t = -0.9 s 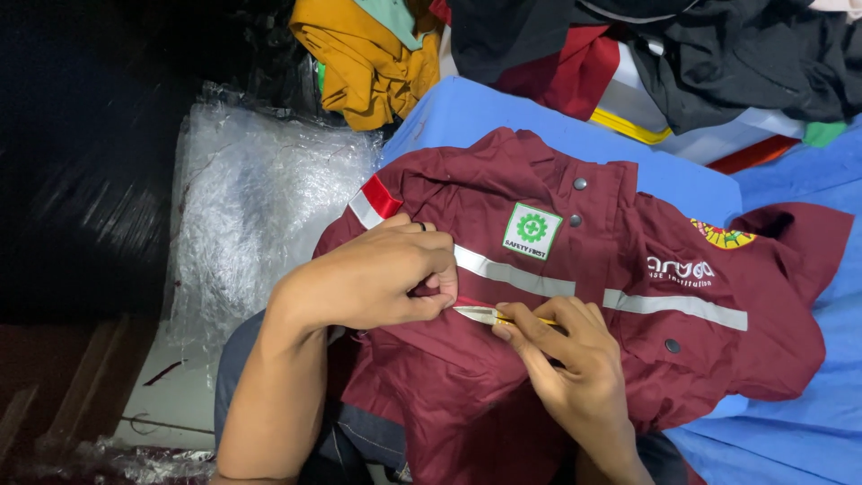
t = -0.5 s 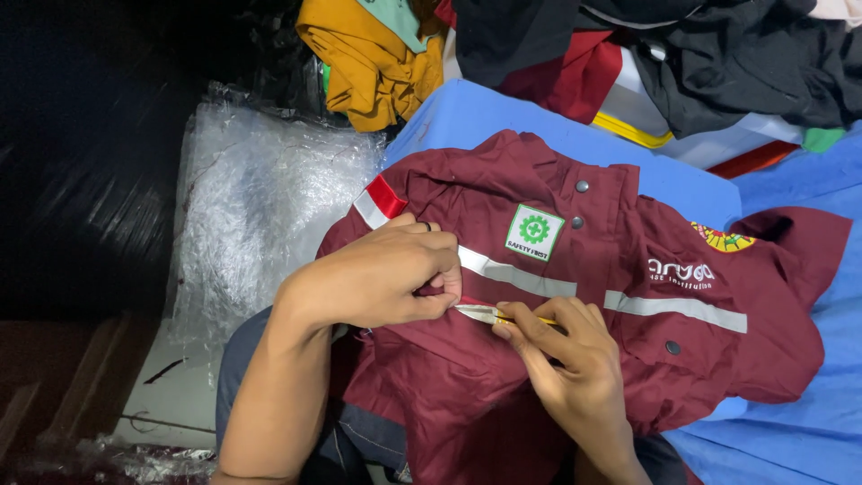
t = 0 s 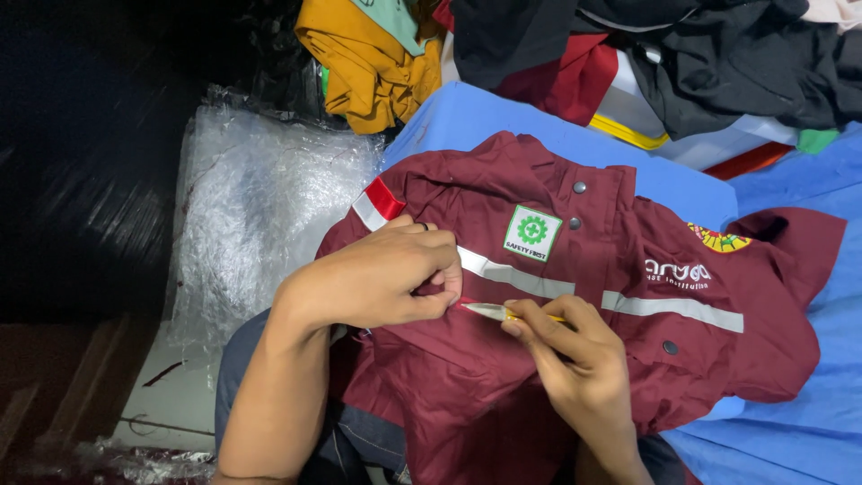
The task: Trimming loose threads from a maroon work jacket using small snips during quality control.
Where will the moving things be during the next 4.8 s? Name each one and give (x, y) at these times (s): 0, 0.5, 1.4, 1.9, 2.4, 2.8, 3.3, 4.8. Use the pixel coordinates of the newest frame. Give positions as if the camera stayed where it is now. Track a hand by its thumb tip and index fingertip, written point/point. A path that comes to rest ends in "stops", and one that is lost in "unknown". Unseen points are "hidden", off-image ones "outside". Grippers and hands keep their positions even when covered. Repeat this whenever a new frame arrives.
yellow thread snips: (509, 314) (536, 297) (539, 291) (534, 294) (533, 293) (533, 293) (539, 287) (573, 278)
left hand: (448, 296)/(436, 303) (447, 291)/(449, 296) (430, 304)/(414, 329) (417, 300)/(453, 323) (397, 307)/(393, 335) (364, 350)/(379, 389) (360, 331)/(397, 361) (422, 237)/(451, 242)
right hand: (513, 328)/(509, 306) (544, 311)/(540, 289) (545, 307)/(542, 283) (540, 308)/(539, 279) (539, 308)/(539, 280) (540, 307)/(538, 281) (546, 302)/(544, 276) (582, 287)/(562, 272)

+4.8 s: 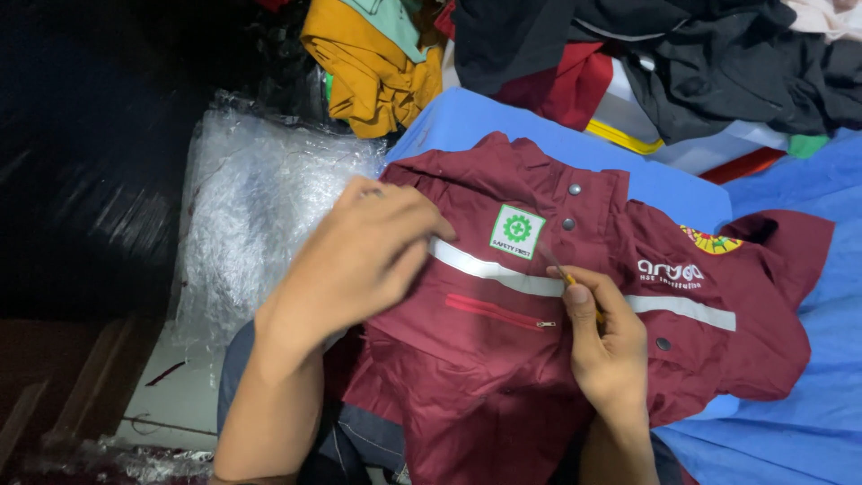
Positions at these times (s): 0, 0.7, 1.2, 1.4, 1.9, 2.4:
yellow thread snips: (567, 278) (594, 270) (558, 305) (550, 306) (541, 309) (512, 376)
left hand: (421, 237)/(449, 242) (521, 319)/(548, 333) (441, 299)/(443, 327) (419, 287)/(416, 317) (449, 309)/(450, 296) (443, 286)/(440, 305)
right hand: (575, 286)/(557, 272) (597, 285)/(577, 289) (516, 323)/(564, 322) (518, 323)/(563, 326) (512, 317)/(562, 332) (492, 349)/(496, 296)

